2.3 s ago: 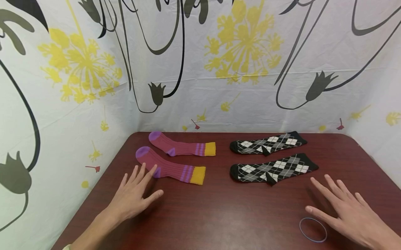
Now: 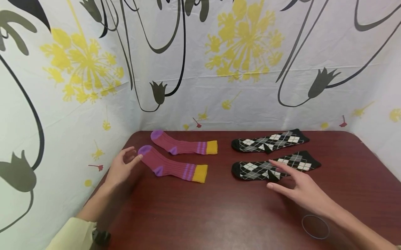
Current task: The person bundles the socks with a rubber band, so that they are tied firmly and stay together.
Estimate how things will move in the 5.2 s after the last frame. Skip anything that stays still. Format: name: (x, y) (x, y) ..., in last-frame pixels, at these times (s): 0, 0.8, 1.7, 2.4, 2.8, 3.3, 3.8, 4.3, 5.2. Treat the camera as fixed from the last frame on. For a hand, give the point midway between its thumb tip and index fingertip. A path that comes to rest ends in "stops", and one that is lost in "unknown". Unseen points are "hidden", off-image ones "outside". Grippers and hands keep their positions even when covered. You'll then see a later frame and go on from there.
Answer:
pink sock with yellow cuff: (171, 167) (171, 167) (171, 167) (171, 167) (171, 167) (171, 167) (171, 168) (174, 168) (192, 170)
left hand: (143, 151) (137, 143) (142, 144) (146, 143) (147, 144) (150, 145) (149, 147) (147, 146) (156, 150)
right hand: (274, 171) (245, 167) (217, 166) (211, 165) (209, 163) (208, 164) (209, 166) (212, 166) (239, 169)

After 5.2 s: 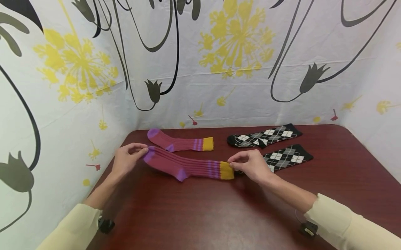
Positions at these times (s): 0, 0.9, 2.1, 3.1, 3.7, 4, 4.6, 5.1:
pink sock with yellow cuff: (189, 167) (213, 178) (226, 199) stops
left hand: (152, 148) (174, 161) (184, 182) (187, 181) (186, 179) (186, 177) (180, 168) (171, 155)
right hand: (234, 164) (264, 172) (277, 187) (274, 184) (275, 179) (275, 176) (268, 167) (257, 160)

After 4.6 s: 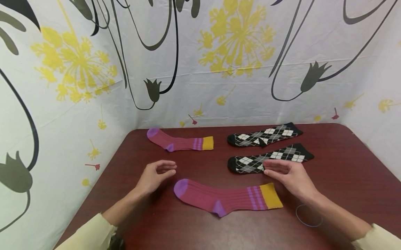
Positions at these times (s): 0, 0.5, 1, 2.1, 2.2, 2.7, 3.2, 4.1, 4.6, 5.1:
left hand: (180, 168) (171, 155) (169, 147) (155, 135) (154, 135) (153, 134) (155, 134) (156, 135) (156, 137) (154, 137)
right hand: (269, 167) (258, 159) (245, 154) (221, 147) (220, 147) (216, 142) (216, 138) (215, 138) (215, 141) (213, 141)

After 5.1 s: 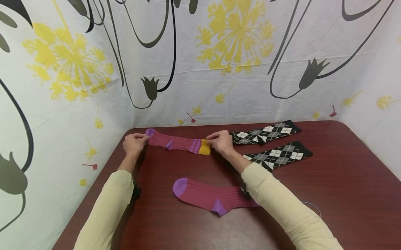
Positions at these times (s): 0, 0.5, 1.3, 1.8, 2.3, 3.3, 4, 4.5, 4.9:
pink sock with yellow cuff: (177, 143) (176, 147) (180, 152) (185, 155) (191, 155) (207, 157) (217, 165) (222, 173) (226, 183)
left hand: (152, 136) (149, 137) (151, 138) (156, 138) (160, 137) (170, 139) (174, 147) (177, 154) (180, 163)
right hand: (212, 140) (214, 140) (218, 144) (224, 145) (232, 144) (256, 147) (270, 153) (279, 159) (284, 165)

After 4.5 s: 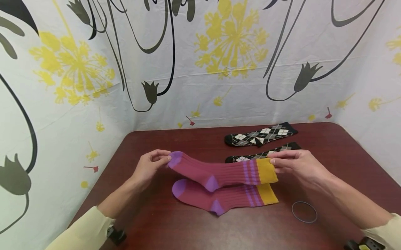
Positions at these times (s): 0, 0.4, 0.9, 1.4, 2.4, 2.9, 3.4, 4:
pink sock with yellow cuff: (221, 174) (224, 183) (226, 192) stops
left hand: (177, 155) (179, 164) (181, 174) (182, 179) (180, 183) (181, 184) (180, 184) (178, 181)
right hand: (275, 159) (279, 164) (281, 171) (276, 176) (274, 178) (272, 180) (273, 178) (275, 176)

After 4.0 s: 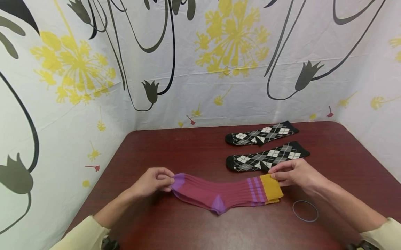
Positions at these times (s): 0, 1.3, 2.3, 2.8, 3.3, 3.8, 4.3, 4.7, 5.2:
pink sock with yellow cuff: (225, 208) (225, 208) (225, 208) (225, 208) (224, 204) (226, 199) stops
left hand: (179, 180) (176, 183) (181, 185) (182, 183) (182, 182) (185, 176) (184, 174) (183, 167) (192, 152)
right hand: (275, 175) (274, 178) (272, 179) (271, 180) (272, 181) (274, 177) (276, 176) (282, 166) (297, 146)

